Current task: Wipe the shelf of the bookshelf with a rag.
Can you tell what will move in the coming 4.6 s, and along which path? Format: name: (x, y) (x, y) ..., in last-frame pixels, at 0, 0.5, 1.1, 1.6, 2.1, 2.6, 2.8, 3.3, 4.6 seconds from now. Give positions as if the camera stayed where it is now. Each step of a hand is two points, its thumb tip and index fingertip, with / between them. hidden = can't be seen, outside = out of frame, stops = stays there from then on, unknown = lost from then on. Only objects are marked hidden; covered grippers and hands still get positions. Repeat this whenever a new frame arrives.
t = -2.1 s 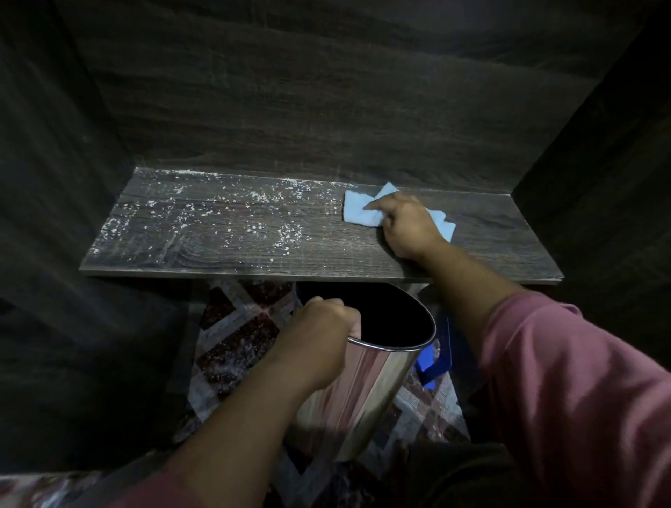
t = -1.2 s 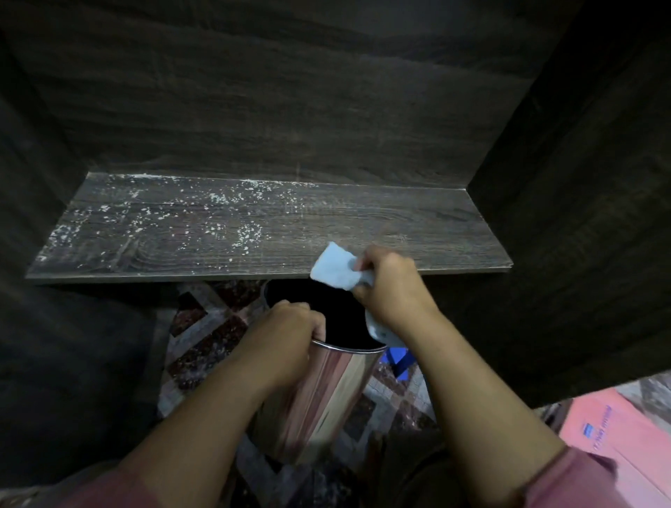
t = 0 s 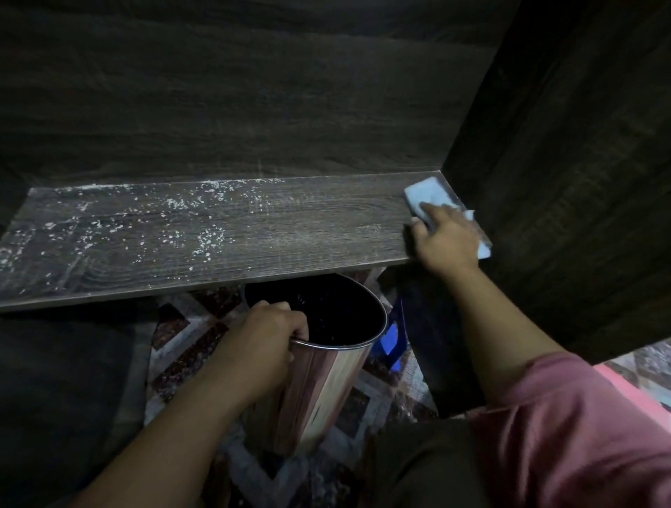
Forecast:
light blue rag: (438, 207) (446, 165) (332, 173) (307, 201) (306, 186) (307, 188) (296, 201) (330, 197) (321, 269)
wood-patterned waste bin: (315, 358) (318, 354) (304, 352) (292, 351) (291, 353) (294, 357) (292, 354) (292, 357) (282, 369)
left hand: (293, 351)/(308, 343) (295, 346)/(312, 340) (286, 340)/(303, 332) (274, 334)/(293, 328) (269, 333)/(294, 329) (275, 333)/(296, 327) (275, 332)/(295, 325) (270, 330)/(295, 325) (260, 352)/(279, 349)
right hand: (415, 222)/(425, 206) (446, 191)/(445, 161) (343, 184)/(339, 152) (293, 192)/(283, 180) (285, 183)/(272, 173) (291, 185)/(277, 173) (295, 192)/(279, 194) (305, 190)/(300, 175) (316, 262)/(302, 256)

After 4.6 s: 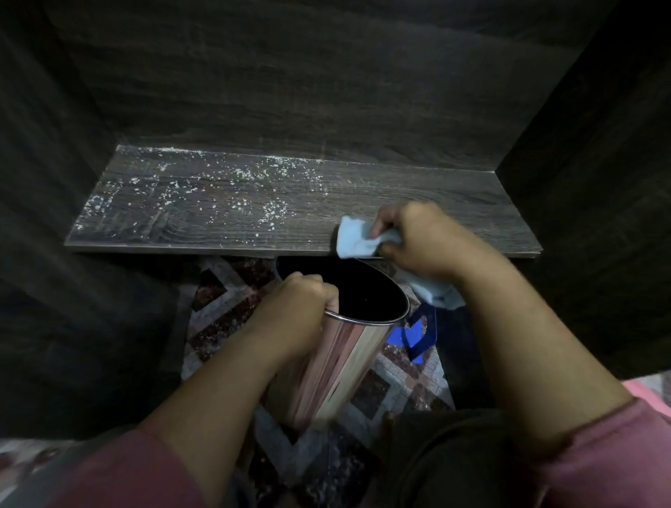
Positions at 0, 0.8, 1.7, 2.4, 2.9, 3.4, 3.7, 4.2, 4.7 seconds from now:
light blue rag: (383, 249) (359, 241) (376, 211) (357, 236) (363, 225) (405, 201) (364, 228) (381, 234) (385, 233)
wood-patterned waste bin: (335, 337) (338, 341) (333, 340) (339, 339) (331, 338) (339, 353) (337, 348) (335, 340) (355, 321)
left hand: (316, 319)/(335, 319) (318, 321)/(336, 320) (318, 325)/(336, 315) (321, 320)/(340, 314) (314, 325)/(333, 317) (314, 336)/(329, 333) (306, 334)/(325, 333) (317, 322)/(333, 322) (306, 263)/(332, 248)
right hand: (379, 242)/(366, 235) (357, 260)/(362, 226) (386, 218)/(384, 189) (375, 243)/(353, 212) (387, 258)/(363, 226) (429, 255)/(413, 202) (393, 255)/(373, 211) (364, 338)/(357, 298) (366, 322)/(361, 299)

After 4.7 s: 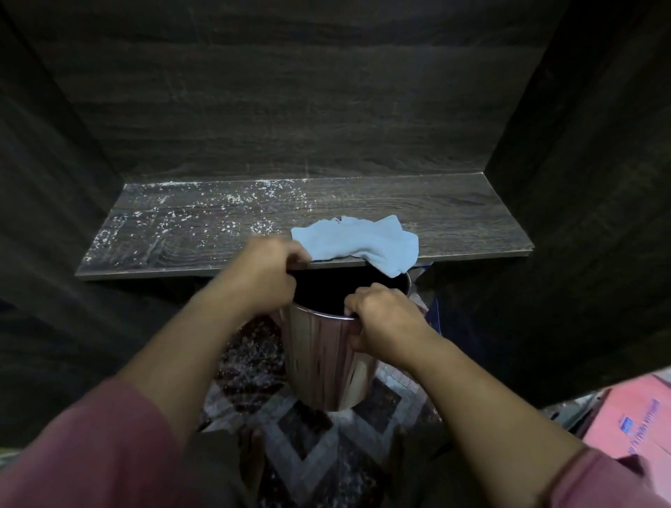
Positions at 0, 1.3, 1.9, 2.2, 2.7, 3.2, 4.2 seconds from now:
light blue rag: (359, 242) (289, 159) (302, 161) (308, 174) (326, 188) (331, 215) (337, 249)
wood-patterned waste bin: (338, 330) (317, 330) (335, 329) (331, 330) (334, 332) (328, 333) (323, 335)
left hand: (286, 276)/(312, 261) (271, 172)/(273, 164) (288, 168)/(287, 162) (300, 188)/(300, 171) (318, 202)/(323, 183) (318, 225)/(326, 205) (320, 260)/(329, 236)
right hand: (348, 331)/(343, 308) (328, 321)/(322, 314) (337, 317)/(332, 307) (338, 320)/(335, 311) (339, 324)/(334, 314) (332, 339)/(326, 330) (334, 336)/(324, 329)

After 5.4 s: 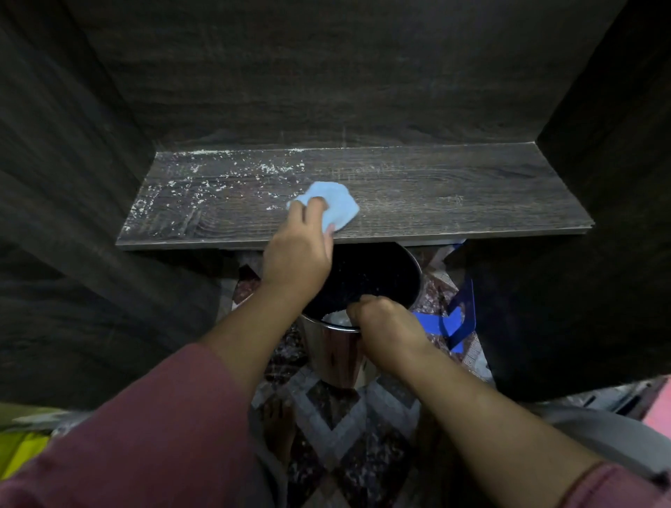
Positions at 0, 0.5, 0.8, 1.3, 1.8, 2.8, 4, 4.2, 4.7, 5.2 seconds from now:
light blue rag: (327, 205) (340, 198) (363, 225) (372, 199) (297, 172) (331, 176) (309, 144) (310, 153) (338, 209) (314, 150)
wood-patterned waste bin: (351, 312) (355, 310) (359, 311) (355, 316) (344, 313) (342, 317) (336, 294) (337, 289) (334, 301) (341, 302)
left hand: (329, 231)/(320, 214) (327, 217)/(328, 185) (347, 239)/(359, 219) (356, 218)/(364, 191) (281, 197)/(285, 167) (312, 193)/(319, 169) (295, 162)/(299, 140) (299, 168)/(302, 150) (323, 221)/(328, 203) (298, 164)/(299, 147)
right hand: (366, 319)/(351, 312) (378, 315)/(361, 309) (378, 317)/(363, 311) (374, 321)/(359, 313) (363, 314)/(348, 308) (359, 322)/(346, 315) (358, 314)/(346, 308) (362, 337)/(350, 320) (359, 334)/(348, 326) (358, 303)/(344, 298)

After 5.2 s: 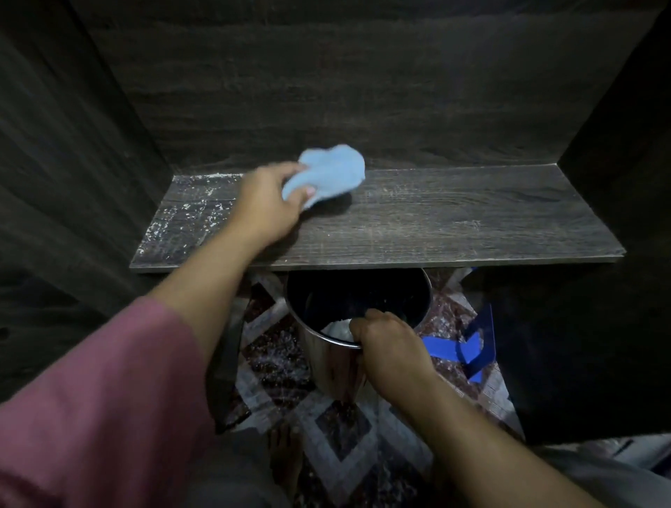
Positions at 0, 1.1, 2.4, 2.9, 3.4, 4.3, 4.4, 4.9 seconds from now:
light blue rag: (326, 175) (332, 178) (292, 223) (310, 215) (325, 242) (321, 246) (333, 267) (276, 212)
wood-patterned waste bin: (351, 330) (355, 325) (343, 338) (344, 338) (340, 337) (332, 338) (333, 341) (326, 340)
left hand: (309, 189)/(310, 172) (333, 187)/(328, 175) (295, 232)/(280, 219) (303, 227)/(299, 211) (316, 251)/(312, 236) (307, 255)/(311, 244) (318, 273)/(325, 264) (279, 223)/(269, 201)
right hand: (369, 332)/(355, 326) (364, 334)/(358, 330) (362, 343)/(347, 335) (363, 350)/(352, 346) (352, 343)/(342, 340) (350, 361)/(346, 355) (354, 360)/(347, 356) (341, 349)/(331, 344)

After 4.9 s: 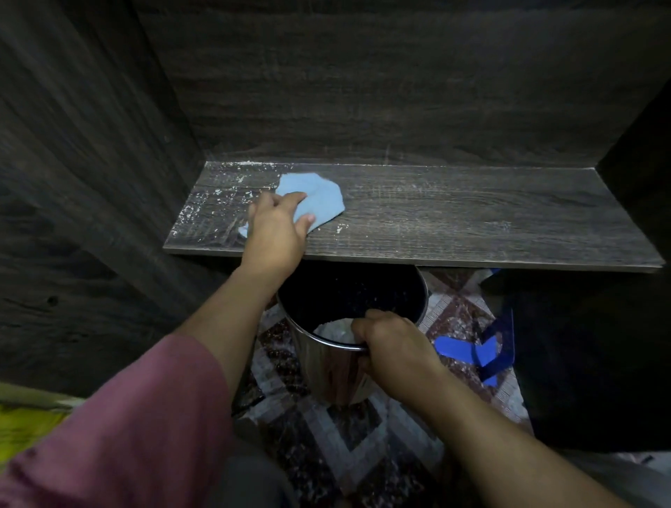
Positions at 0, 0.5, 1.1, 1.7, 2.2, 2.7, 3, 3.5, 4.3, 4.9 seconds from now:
light blue rag: (306, 202) (373, 246) (199, 188) (274, 211) (181, 192) (308, 210) (348, 185) (364, 206) (364, 190) (370, 211)
wood-patterned waste bin: (348, 330) (371, 335) (319, 330) (314, 335) (329, 327) (346, 334) (359, 336) (380, 325) (370, 333) (361, 334)
left hand: (308, 212)/(299, 191) (354, 255)/(368, 237) (208, 209)/(199, 186) (273, 249)/(265, 228) (185, 229)/(164, 204) (296, 240)/(291, 209) (330, 205)/(327, 182) (348, 220)/(356, 201) (345, 205)/(348, 182) (344, 219)/(351, 199)
right hand: (363, 340)/(353, 334) (377, 345)/(371, 345) (340, 343)/(327, 339) (331, 352)/(325, 348) (345, 350)/(342, 344) (359, 353)/(354, 350) (373, 353)/(368, 348) (390, 340)/(386, 340) (385, 341)/(375, 337) (374, 337)/(360, 331)

